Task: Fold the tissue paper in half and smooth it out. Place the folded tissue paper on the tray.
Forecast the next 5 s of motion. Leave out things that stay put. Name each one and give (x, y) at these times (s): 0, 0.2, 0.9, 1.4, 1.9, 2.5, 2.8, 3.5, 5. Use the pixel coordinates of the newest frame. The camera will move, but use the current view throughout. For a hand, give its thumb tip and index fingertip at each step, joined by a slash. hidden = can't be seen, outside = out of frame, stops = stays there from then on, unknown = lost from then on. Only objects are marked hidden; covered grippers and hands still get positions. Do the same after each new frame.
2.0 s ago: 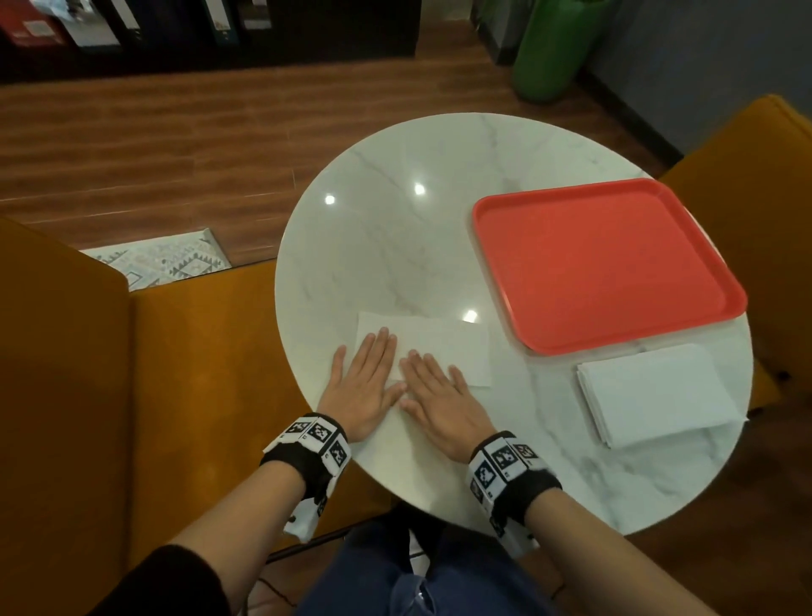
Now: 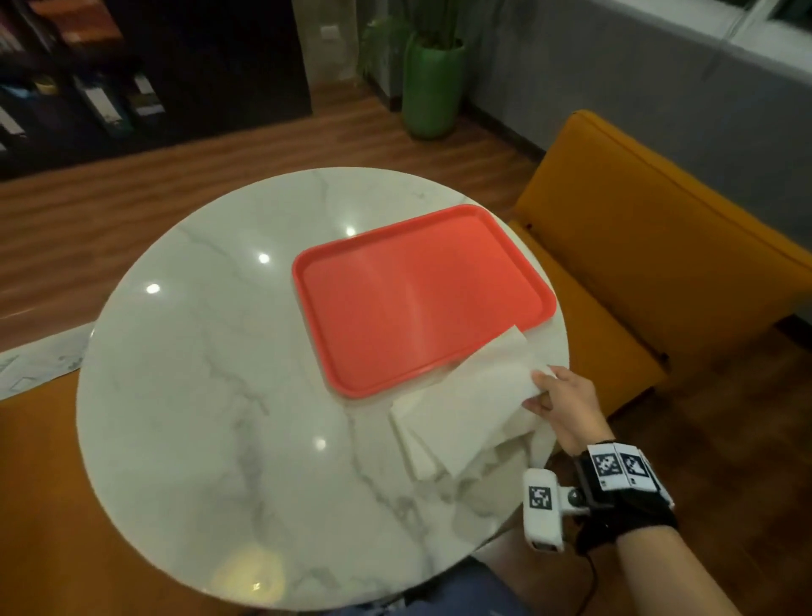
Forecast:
stack of white tissues: (444, 425) (444, 425) (444, 425) (459, 416) (366, 337) (305, 301) (338, 300) (406, 321) (385, 304)

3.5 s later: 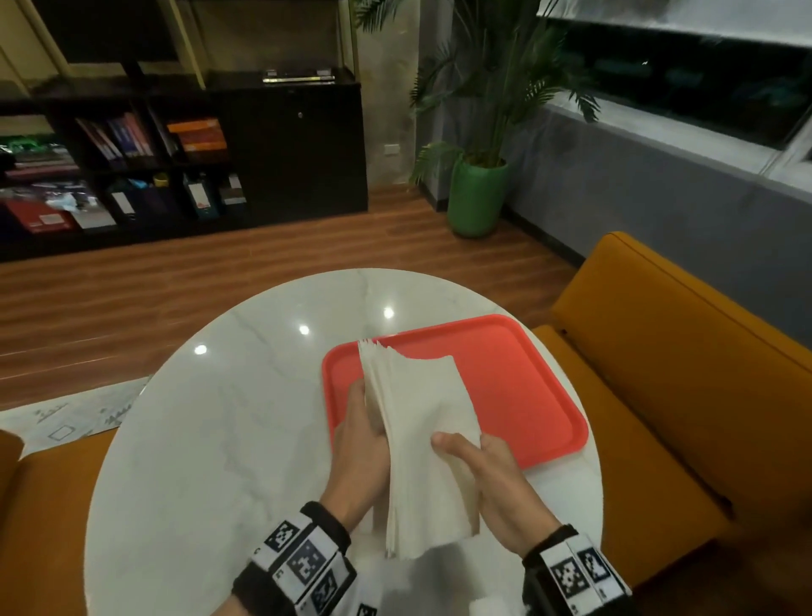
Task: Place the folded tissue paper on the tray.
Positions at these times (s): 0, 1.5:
stack of white tissues: (419, 447) (403, 414)
left hand: (421, 408)/(395, 373) (391, 399)/(376, 383)
right hand: (430, 438)/(433, 432) (495, 392)/(486, 378)

